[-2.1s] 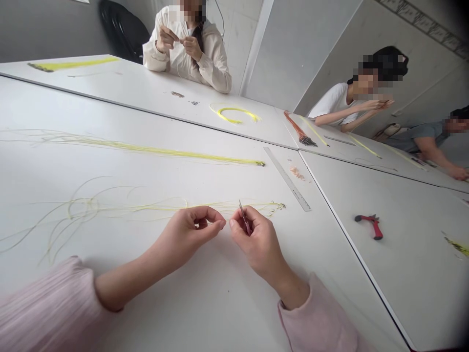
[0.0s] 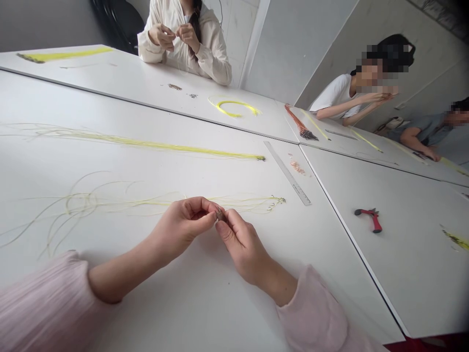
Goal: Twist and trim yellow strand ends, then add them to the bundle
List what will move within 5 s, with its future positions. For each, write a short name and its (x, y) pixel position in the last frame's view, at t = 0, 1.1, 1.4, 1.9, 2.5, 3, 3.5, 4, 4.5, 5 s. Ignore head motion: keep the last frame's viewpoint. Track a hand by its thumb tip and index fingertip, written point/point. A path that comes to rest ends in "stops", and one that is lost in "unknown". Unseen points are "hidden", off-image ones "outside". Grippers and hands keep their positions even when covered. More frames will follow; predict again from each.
small red-handled thread snips: (221, 217) (241, 213) (241, 219) (243, 213) (227, 235) stops
left hand: (220, 212)/(220, 220) (223, 212)/(225, 220) (223, 214)/(223, 225) (222, 214)/(219, 225) (218, 213)/(211, 227) stops
right hand: (221, 223)/(213, 226) (231, 218)/(228, 211) (229, 221)/(230, 225) (231, 215)/(233, 221) (222, 216)/(218, 236) (219, 220)/(219, 238) (219, 220)/(222, 240) stops

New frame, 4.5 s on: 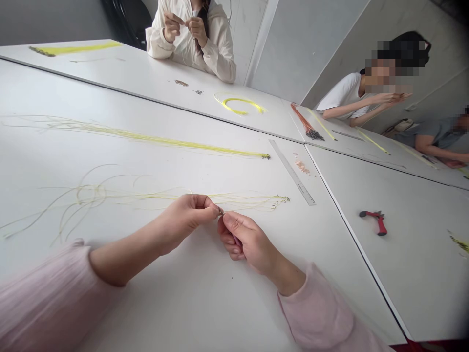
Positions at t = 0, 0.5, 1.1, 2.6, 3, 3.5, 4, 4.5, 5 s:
small red-handled thread snips: (231, 231) (230, 230) (242, 211) (241, 212) (231, 228) (225, 232) stops
left hand: (222, 212)/(216, 221) (222, 212)/(216, 221) (225, 208)/(226, 218) (228, 206)/(228, 214) (226, 202)/(221, 212) (225, 203)/(220, 211) (223, 204)/(219, 211) (221, 204)/(218, 213) (220, 206)/(217, 213)
right hand: (224, 215)/(228, 235) (224, 215)/(228, 235) (229, 213)/(230, 215) (224, 214)/(233, 222) (231, 209)/(219, 222) (225, 211)/(222, 231) stops

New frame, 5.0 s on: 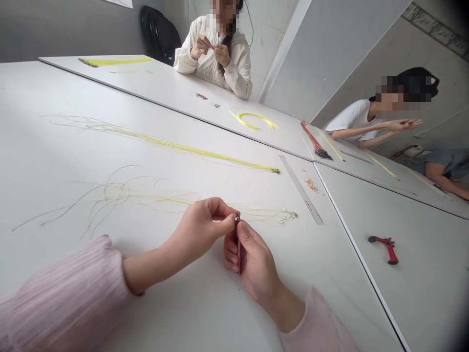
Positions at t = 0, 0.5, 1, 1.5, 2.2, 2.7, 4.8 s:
small red-handled thread snips: (239, 242) (241, 244) (241, 242) (243, 241) (241, 239) (242, 239) (252, 211)
right hand: (239, 221)/(236, 241) (240, 223)/(240, 243) (239, 223)/(240, 244) (240, 223)/(235, 240) (239, 224)/(240, 243) (240, 223)/(238, 242) (241, 215)/(253, 226)

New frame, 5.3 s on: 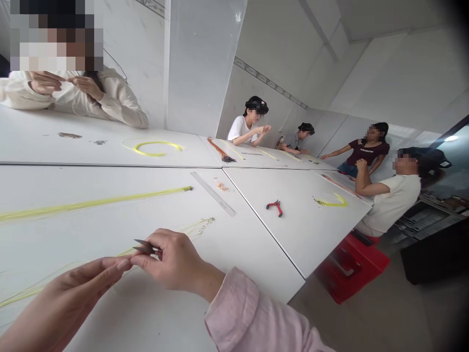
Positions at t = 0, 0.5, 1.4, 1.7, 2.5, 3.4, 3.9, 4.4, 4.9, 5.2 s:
small red-handled thread snips: (147, 248) (165, 235) (139, 279) (142, 281) (143, 281) (147, 251) (152, 254) (160, 245) (156, 248) (159, 244)
yellow strand with metal end: (130, 259) (141, 250) (121, 266) (122, 266) (121, 267) (132, 261) (134, 265) (137, 262) stops
right hand: (131, 262)/(147, 261) (147, 248)/(152, 252) (131, 262)/(129, 280) (130, 265)/(128, 282) (130, 265)/(131, 280) (134, 262)/(142, 267) (134, 270)/(146, 271) (143, 260)/(153, 261) (142, 265)/(149, 266) (138, 262)/(145, 260)

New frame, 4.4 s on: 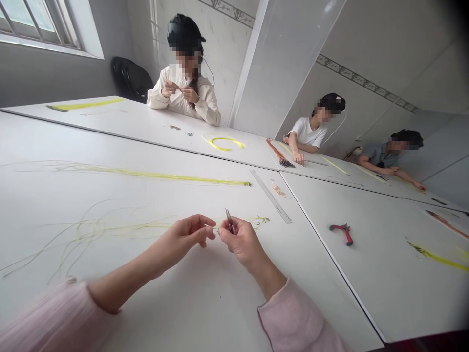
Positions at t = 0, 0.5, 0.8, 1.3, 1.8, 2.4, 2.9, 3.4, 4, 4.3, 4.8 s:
small red-handled thread snips: (231, 223) (228, 225) (232, 222) (232, 221) (244, 211) (258, 179) (256, 181) (268, 200) (271, 211) (273, 209) (274, 208)
yellow strand with metal end: (215, 230) (216, 230) (215, 228) (213, 223) (215, 217) (151, 173) (150, 175) hidden hidden hidden hidden
left hand: (212, 224)/(215, 227) (219, 229)/(214, 238) (217, 225)/(211, 238) (213, 221)/(207, 232) (205, 214)/(203, 218) unknown
right hand: (219, 230)/(224, 234) (217, 234)/(221, 237) (217, 230)/(220, 231) (219, 225)/(222, 231) (233, 214)/(237, 219) (253, 179)/(253, 178) (251, 182)/(251, 182) (263, 200)/(264, 202) (272, 221)/(270, 222) (272, 219)/(272, 221) (273, 217)/(272, 218)

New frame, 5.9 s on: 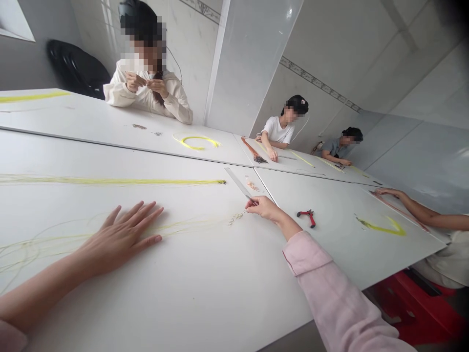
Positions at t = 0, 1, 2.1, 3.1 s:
left hand: (154, 236)/(162, 209) (242, 213)/(239, 213) (238, 210)/(237, 215) (146, 245)/(151, 215)
right hand: (247, 212)/(247, 210) (248, 210)/(248, 206) (247, 211)/(246, 213) (255, 204)/(256, 206)

